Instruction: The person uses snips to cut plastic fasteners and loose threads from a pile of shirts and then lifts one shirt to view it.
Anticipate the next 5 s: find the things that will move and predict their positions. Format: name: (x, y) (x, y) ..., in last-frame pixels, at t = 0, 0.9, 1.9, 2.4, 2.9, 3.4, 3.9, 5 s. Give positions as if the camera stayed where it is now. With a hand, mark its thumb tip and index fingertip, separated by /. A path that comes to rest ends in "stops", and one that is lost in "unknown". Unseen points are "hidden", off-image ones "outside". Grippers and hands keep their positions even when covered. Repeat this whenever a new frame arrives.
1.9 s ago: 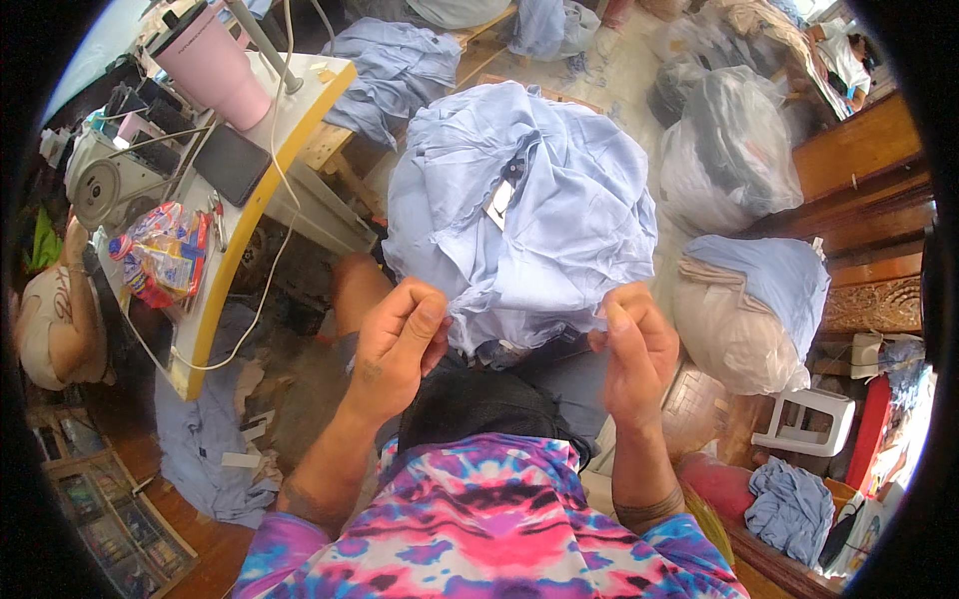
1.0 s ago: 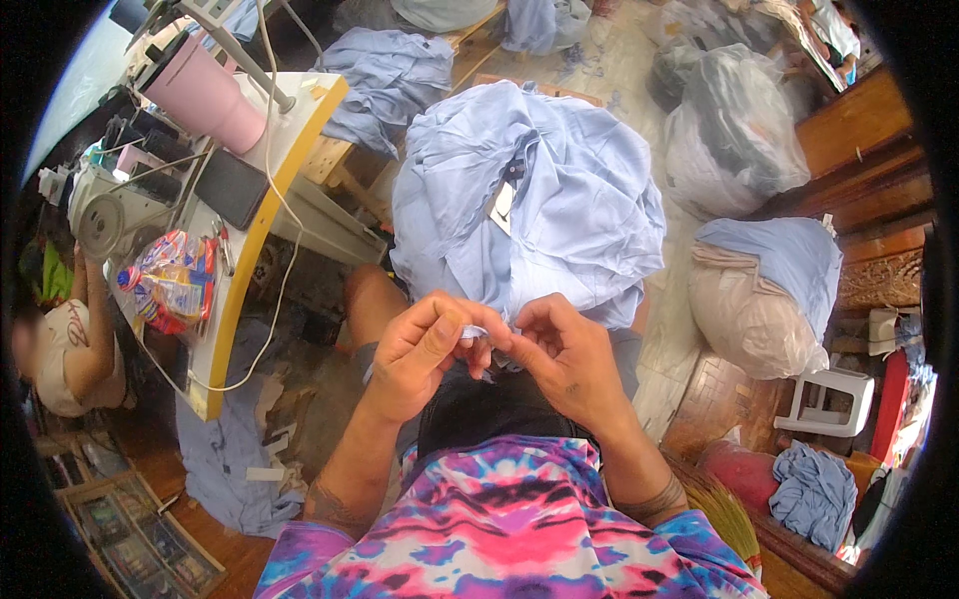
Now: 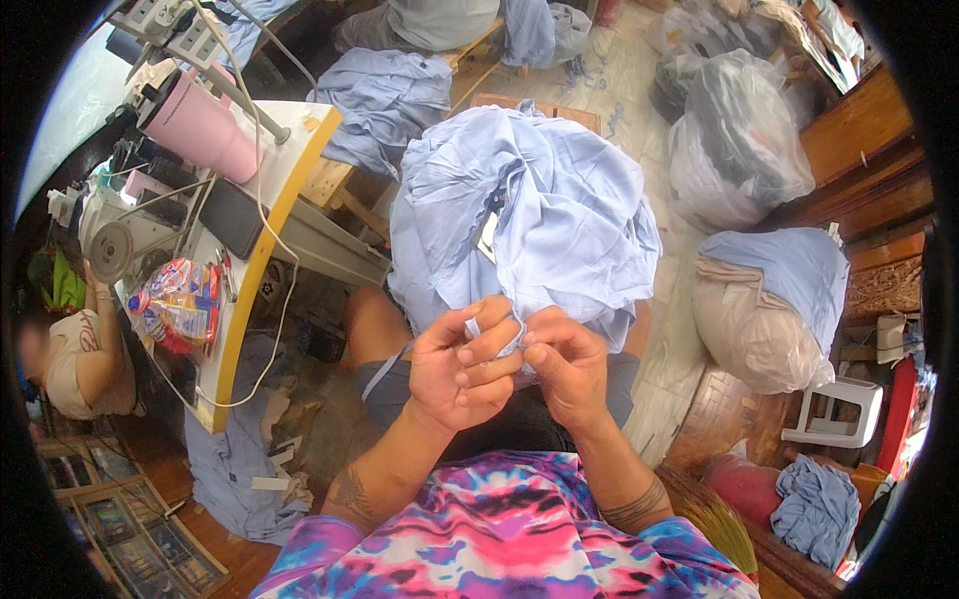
long light blue fabric strip: (517, 332) (499, 327) (510, 278) (507, 252) (489, 254) (461, 267) (465, 227) (577, 55)
left hand: (469, 305)/(466, 329) (428, 331)/(429, 358) (352, 322)/(354, 348) (302, 355)/(309, 371) (276, 387)/(284, 400) (344, 364)/(330, 350) (452, 268)/(453, 278) (424, 404)/(426, 413)
right hand: (524, 355)/(525, 335) (589, 284)/(581, 290) (699, 115)/(699, 126) (737, 55)/(735, 67) (743, 45)/(741, 60) (548, 169)/(533, 130) (462, 198)/(490, 206) outside

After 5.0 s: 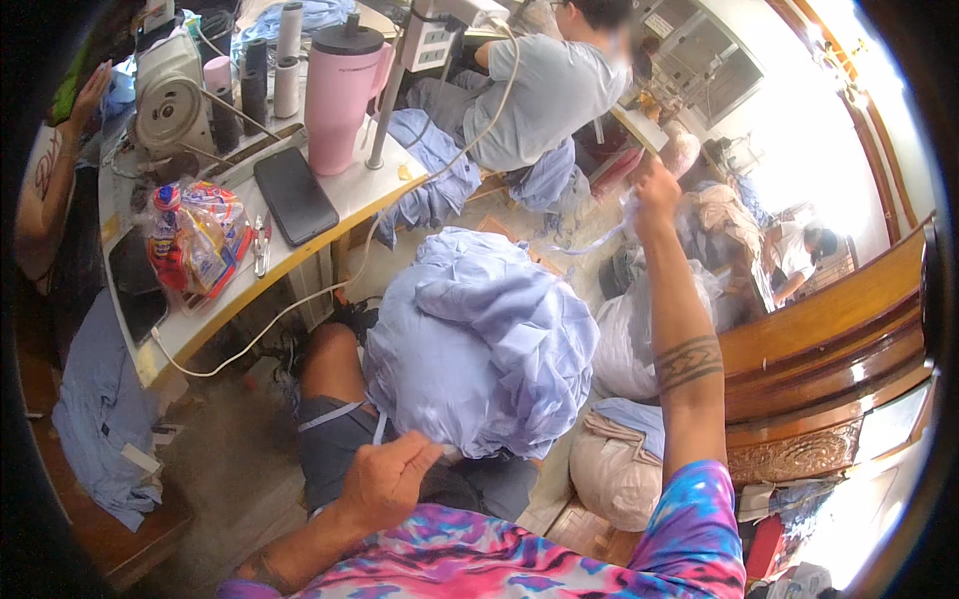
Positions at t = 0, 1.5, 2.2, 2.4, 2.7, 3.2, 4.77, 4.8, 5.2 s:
crumpled light blue shirt with white hang tag: (487, 332) (513, 344) (529, 347) (521, 351) (508, 355) (620, 291) (435, 178) stops
left hand: (434, 449)/(423, 458) (466, 341)/(465, 296) (488, 312)/(487, 301) (458, 334)/(465, 295) (457, 299)/(451, 291) (651, 305)/(663, 261) (464, 325)/(462, 304) (466, 332)/(469, 307) (549, 410)/(570, 410)
right hand: (655, 157)/(645, 170) (539, 311)/(538, 308) (486, 429)/(504, 407) (514, 433)/(552, 408) (558, 437)/(561, 427) (591, 281)/(614, 253) (531, 420)/(545, 417) (527, 426)/(536, 425) (570, 435)/(574, 431)

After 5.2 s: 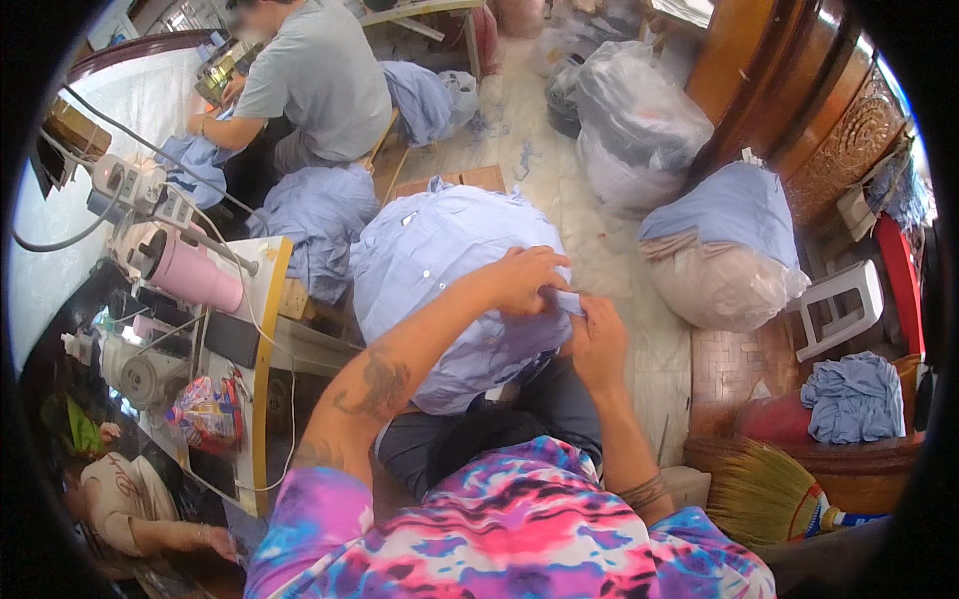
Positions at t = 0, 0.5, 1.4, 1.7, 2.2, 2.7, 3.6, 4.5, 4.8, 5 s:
light blue buttoned shirt with small sticker: (457, 292) (472, 240) (449, 263) (455, 333) (453, 332) (448, 334) (452, 332) (457, 315) (442, 330) (434, 334)
left hand: (542, 302)/(563, 286) (489, 69)/(457, 53) (277, 187)/(269, 230) (383, 341)/(370, 335) (395, 337)/(388, 325) (414, 319)/(410, 311) (424, 306)/(419, 300) (442, 312)/(432, 293) (433, 312)/(416, 289) (450, 330)/(443, 305)
right hand: (577, 311)/(580, 304) (525, 284)/(525, 256) (564, 52)/(559, 63) (484, 291)/(493, 259) (534, 292)/(546, 273) (450, 311)/(452, 300) (439, 359)/(438, 329) (514, 216)/(527, 212) (466, 294)/(479, 287) (476, 292)/(472, 309)

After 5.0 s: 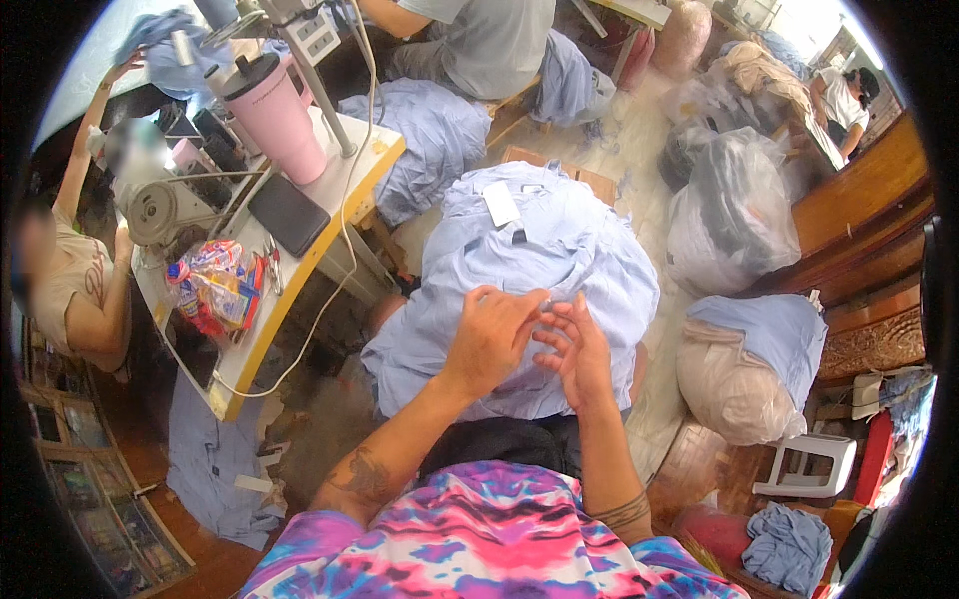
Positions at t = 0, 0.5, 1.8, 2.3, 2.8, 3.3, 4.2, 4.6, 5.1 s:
light blue buttoned shirt with small sticker: (509, 307) (509, 307) (499, 326) (502, 313) (501, 314) (498, 315) stops
red-handled thread snips: (276, 270) (276, 270) (427, 385) (476, 374) (492, 374) (490, 373) (490, 372) (485, 373) (483, 369)
left hand: (534, 323)/(544, 297) (366, 340)/(356, 323) (450, 419)/(458, 399) (460, 349)/(505, 369) (490, 368)/(514, 383) (486, 364)/(516, 384) (485, 365)/(516, 385) (476, 362)/(512, 384) (474, 365)/(503, 381)
right hand: (577, 298)/(557, 310) (496, 298)/(518, 286) (510, 356)/(518, 344) (528, 354)/(528, 339) (524, 347)/(524, 337) (521, 350)/(521, 337) (522, 353)/(522, 338) (515, 354)/(522, 340) (508, 358)/(524, 345)

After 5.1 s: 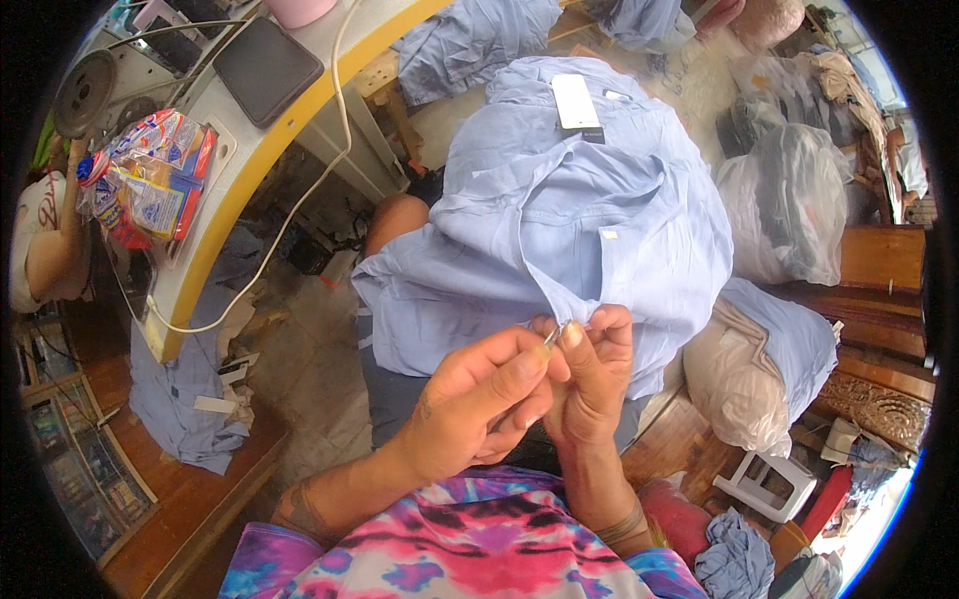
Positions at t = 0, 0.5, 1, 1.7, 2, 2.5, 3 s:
light blue buttoned shirt with small sticker: (551, 262) (553, 263) (555, 256) (557, 267) (556, 269) (567, 264) (578, 260)
red-handled thread snips: (538, 356) (534, 354) (484, 329) (524, 327) (529, 333) (529, 332) (542, 340)
left hand: (526, 347)/(559, 374) (527, 351)/(546, 375) (531, 338)/(524, 295) (567, 344)/(555, 340) (571, 350)/(560, 342) (575, 348)/(556, 337) (583, 349)/(572, 335)
right hand: (569, 334)/(593, 317) (556, 331)/(585, 321) (572, 329)/(572, 303) (564, 364)/(586, 348) (564, 370)/(583, 355) (591, 373)/(595, 348) (596, 370)/(604, 349)

